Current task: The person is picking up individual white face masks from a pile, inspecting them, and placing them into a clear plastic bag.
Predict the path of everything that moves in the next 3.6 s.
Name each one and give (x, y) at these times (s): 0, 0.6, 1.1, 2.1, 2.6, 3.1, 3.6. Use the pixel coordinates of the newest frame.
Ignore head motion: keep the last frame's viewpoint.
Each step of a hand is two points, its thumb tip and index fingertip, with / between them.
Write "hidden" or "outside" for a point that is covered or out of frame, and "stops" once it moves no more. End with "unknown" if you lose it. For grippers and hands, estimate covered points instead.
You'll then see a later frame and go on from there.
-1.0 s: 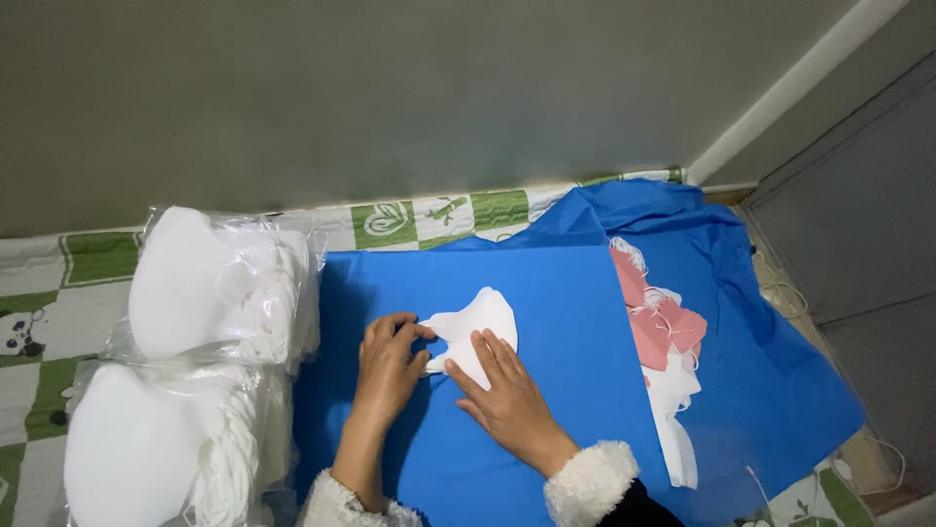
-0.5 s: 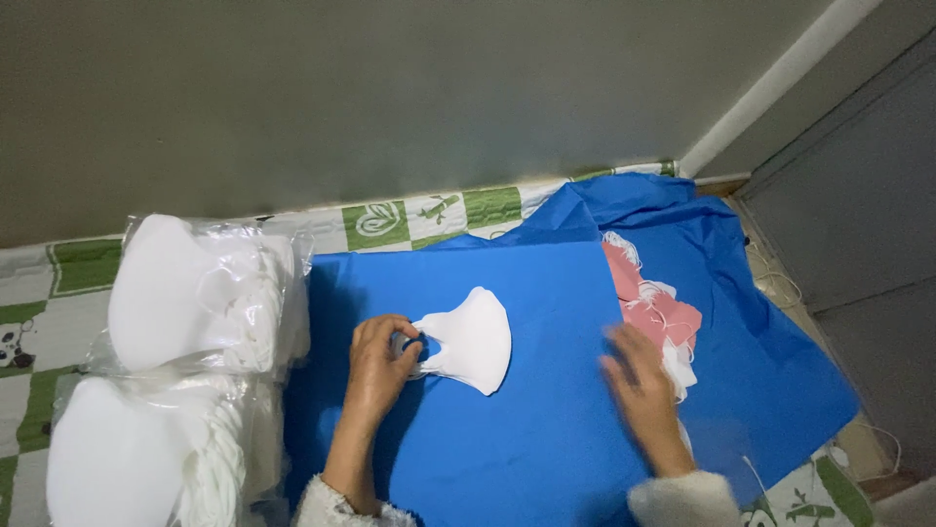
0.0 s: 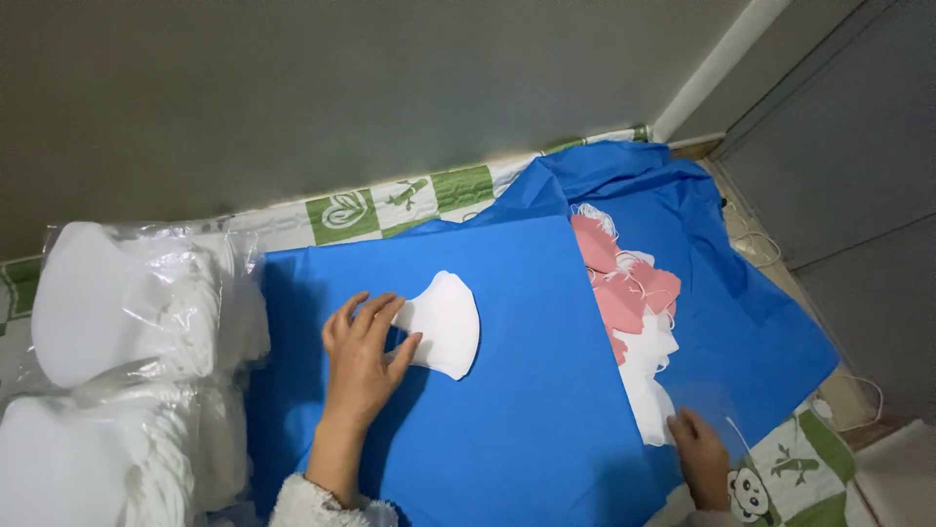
white face mask: (652, 411) (446, 326) stops
left hand: (419, 340)/(403, 302) (421, 319)/(426, 285) (418, 323)/(431, 292) (403, 345)/(401, 313) (405, 347)/(400, 314) (400, 349)/(395, 320) (400, 348)/(394, 320)
right hand: (673, 422)/(686, 415) (451, 394)/(477, 324) (450, 379)/(471, 318) (623, 393)/(664, 379) (687, 424)/(704, 421) (627, 403)/(655, 366) (663, 412)/(665, 385)

